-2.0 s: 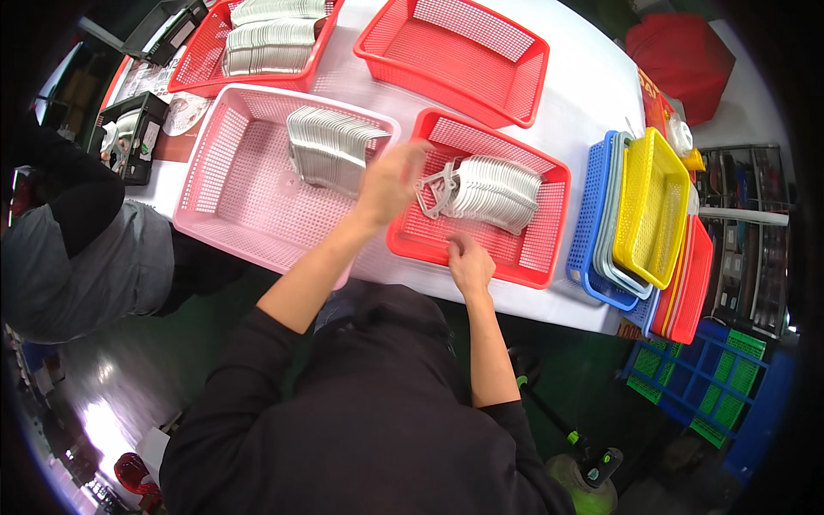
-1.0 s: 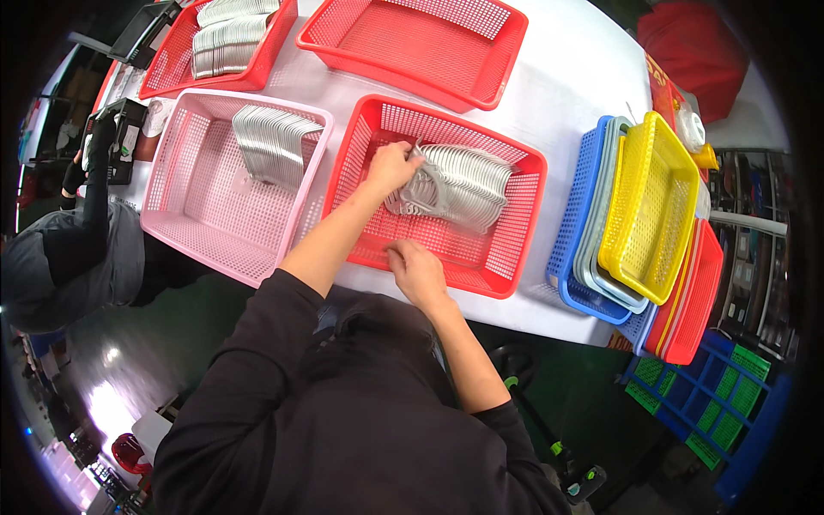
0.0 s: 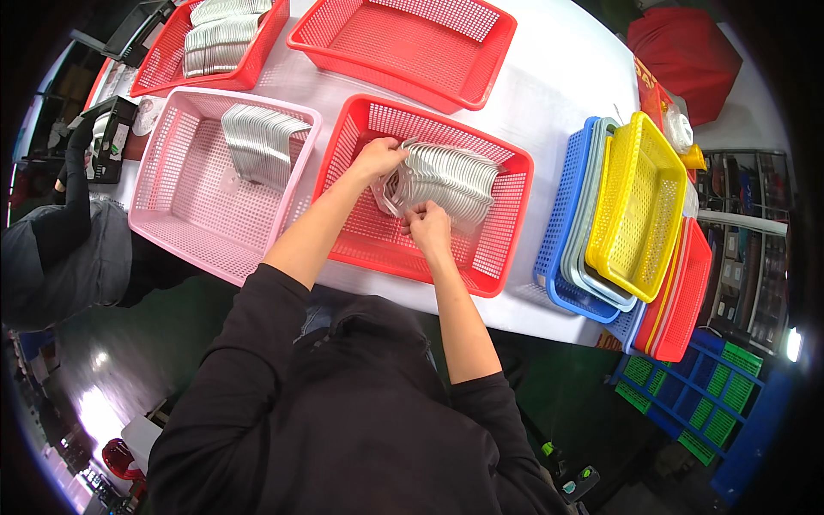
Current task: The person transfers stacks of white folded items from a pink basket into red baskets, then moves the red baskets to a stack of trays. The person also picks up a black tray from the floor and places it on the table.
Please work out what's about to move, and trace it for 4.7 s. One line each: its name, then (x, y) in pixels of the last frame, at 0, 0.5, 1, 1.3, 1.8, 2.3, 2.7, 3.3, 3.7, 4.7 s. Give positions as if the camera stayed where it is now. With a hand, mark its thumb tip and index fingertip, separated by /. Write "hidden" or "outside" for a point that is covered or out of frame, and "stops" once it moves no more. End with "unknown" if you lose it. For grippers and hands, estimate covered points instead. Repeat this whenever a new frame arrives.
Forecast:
stack of silver metal brackets: (409, 178) (406, 177) (409, 172) (411, 172) (419, 171) (420, 167) (428, 172) (334, 146) (195, 140) (231, 126)
left hand: (407, 152)/(395, 144) (407, 155)/(403, 142) (392, 167)/(384, 156) (404, 177)/(392, 158) (426, 194)/(401, 149) (421, 195)/(398, 145) (425, 206)/(412, 152) (336, 208)/(298, 132) (212, 179)/(177, 139) (244, 150)/(210, 128)
right hand: (407, 210)/(410, 213) (392, 202)/(399, 204) (392, 197)/(397, 187) (401, 200)/(405, 191) (433, 246)/(435, 238) (433, 247)/(435, 240) (444, 197)/(448, 191) (323, 98)/(314, 107) (176, 126)/(187, 115) (240, 108)/(233, 100)

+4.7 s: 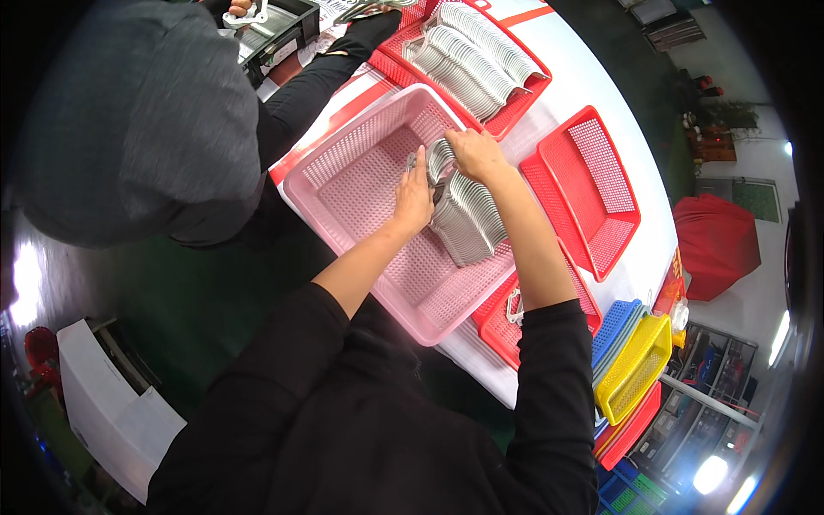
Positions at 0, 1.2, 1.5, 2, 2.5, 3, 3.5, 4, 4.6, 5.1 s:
stack of silver metal brackets: (438, 164) (442, 166) (448, 176) (441, 183) stops
stack of silver metal brackets: (518, 308) (518, 308) (518, 308) (518, 308) (518, 308) (529, 300) (533, 302) (539, 300) (540, 302) (561, 308)
left hand: (432, 192)/(417, 147) (448, 175)/(432, 154) (450, 180)/(434, 148) (443, 173)/(437, 143) (524, 237)/(530, 217) (515, 303)/(516, 280) (529, 304)/(532, 278) (539, 312)/(537, 282) (534, 320)/(541, 281) (547, 331)/(562, 290)
right hand: (458, 157)/(455, 143) (477, 169)/(478, 166) (477, 194)/(478, 192) (434, 234)/(436, 235) (538, 312)/(540, 309) (539, 345)/(537, 343) (543, 343)/(542, 341) (543, 345)/(542, 342) (540, 348)/(539, 344) (567, 336)/(574, 326)

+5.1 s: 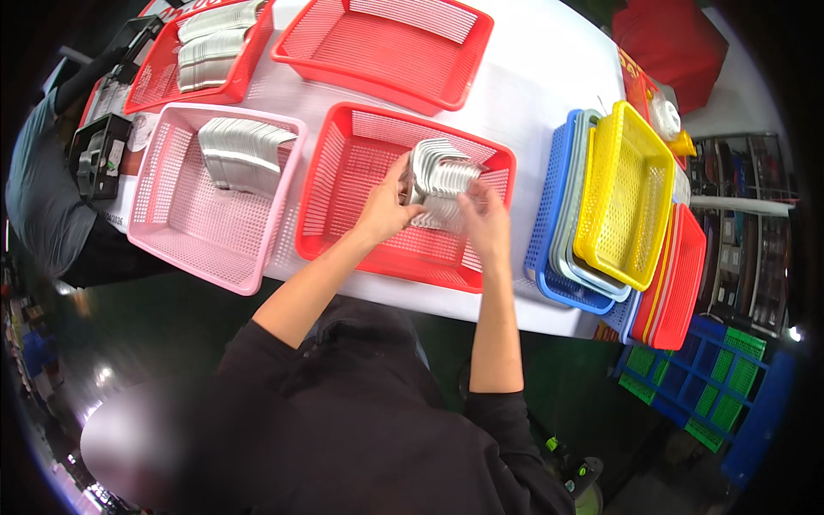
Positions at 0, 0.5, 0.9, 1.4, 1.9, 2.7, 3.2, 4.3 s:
stack of silver metal brackets: (430, 171) (225, 145) (205, 141) (212, 139) (216, 144) (225, 148) (226, 150) (206, 152)
left hand: (423, 209)/(407, 151) (232, 188)/(206, 131) (211, 162)/(194, 128) (222, 162)/(202, 133) (220, 170)/(205, 138) (210, 138)/(209, 130) (221, 128)/(219, 120) (417, 205)/(400, 179)
right hand: (457, 200)/(468, 182) (234, 145)/(209, 117) (214, 124)/(196, 116) (209, 111)/(198, 109) (210, 116)/(200, 116) (245, 128)/(237, 117) (338, 210)/(339, 197) (445, 244)/(446, 237)

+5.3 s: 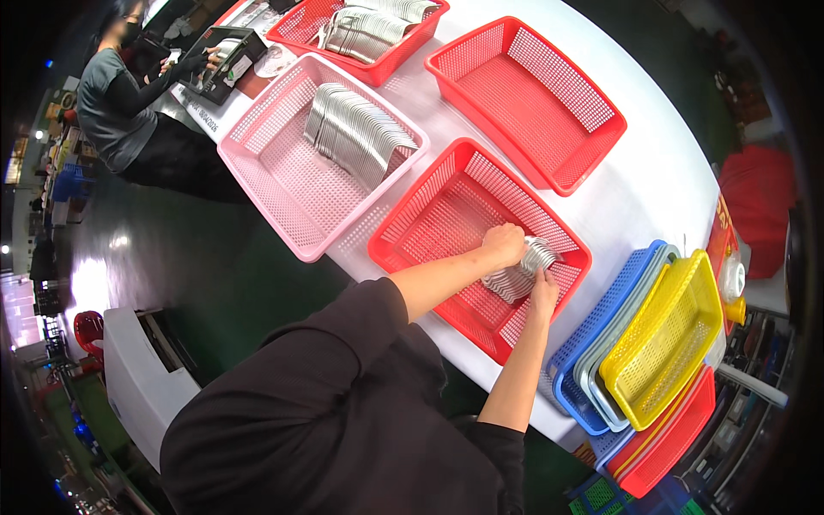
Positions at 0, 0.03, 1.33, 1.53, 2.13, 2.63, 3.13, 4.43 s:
stack of silver metal brackets: (521, 268) (522, 268) (361, 146) (343, 159) (369, 177) (370, 177) (351, 172) (351, 172)
red plastic basket: (476, 251) (476, 251) (476, 251) (476, 251) (476, 251) (476, 251) (476, 251) (310, 387)
red plastic basket: (525, 104) (525, 104) (525, 104) (525, 104) (525, 104) (525, 104) (525, 104) (158, 5)
left hand: (527, 251)/(515, 241) (528, 251)/(516, 242) (367, 140)/(372, 136) (342, 151)/(348, 146) (370, 171)/(372, 165) (367, 167)/(372, 148) (339, 150)/(343, 129) (275, 391)/(272, 375)
right hand: (539, 267)/(539, 263) (539, 267)/(538, 263) (383, 151)/(389, 159) (357, 159)/(363, 165) (383, 179)/(395, 177) (381, 181)/(401, 179) (500, 214)/(523, 206) (373, 227)/(382, 199)

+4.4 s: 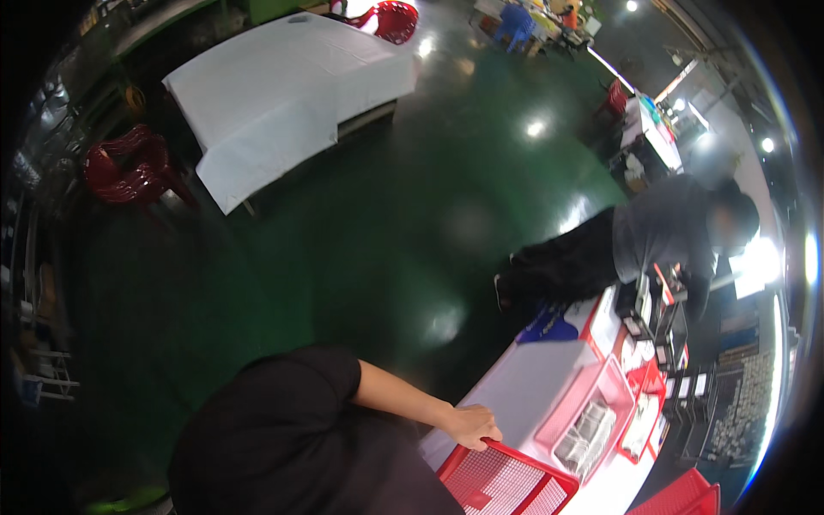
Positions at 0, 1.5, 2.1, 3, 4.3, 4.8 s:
red plastic basket: (505, 489) (223, 90) (246, 85) (233, 104) outside outside
red plastic basket: (680, 498) (346, 47) (364, 42) (336, 40) stops
left hand: (480, 447)/(491, 442) (206, 120)/(208, 124) (248, 99)/(250, 103) (246, 141)/(245, 152) (518, 484)/(535, 489) outside
right hand: (585, 504)/(585, 497) (390, 51)/(389, 54) (382, 55)/(384, 68) (289, 104)/(290, 113) outside outside

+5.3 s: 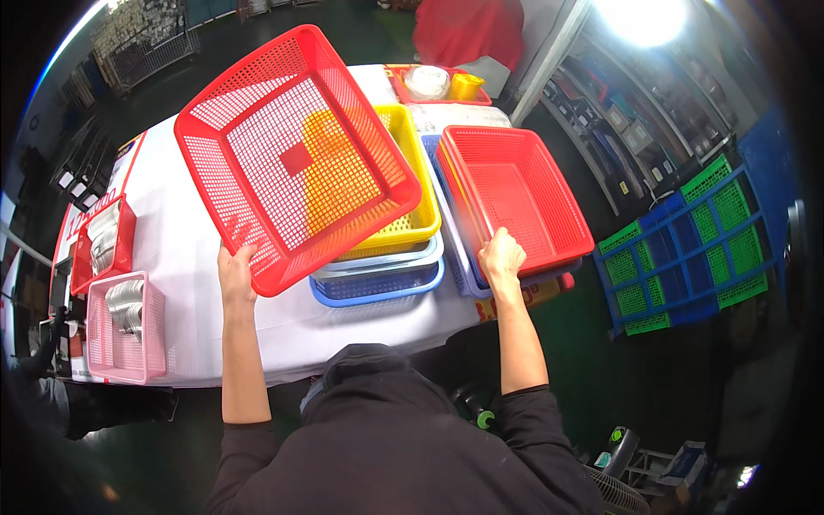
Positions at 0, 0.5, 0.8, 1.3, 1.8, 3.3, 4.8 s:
red plastic basket: (296, 158) (291, 166) (291, 163) (456, 138) (525, 195) hidden hidden
red plastic basket: (519, 197) (521, 200) (534, 187) (625, 198) (678, 266) hidden hidden
left hand: (253, 244)/(245, 222) (251, 251)/(243, 229) (257, 251)/(248, 230) (385, 179)/(386, 166) (498, 188)/(463, 156) outside unknown
right hand: (490, 242)/(498, 241) (491, 243)/(502, 241) (509, 228)/(523, 226) (638, 238)/(651, 236) (674, 306)/(679, 313) unknown

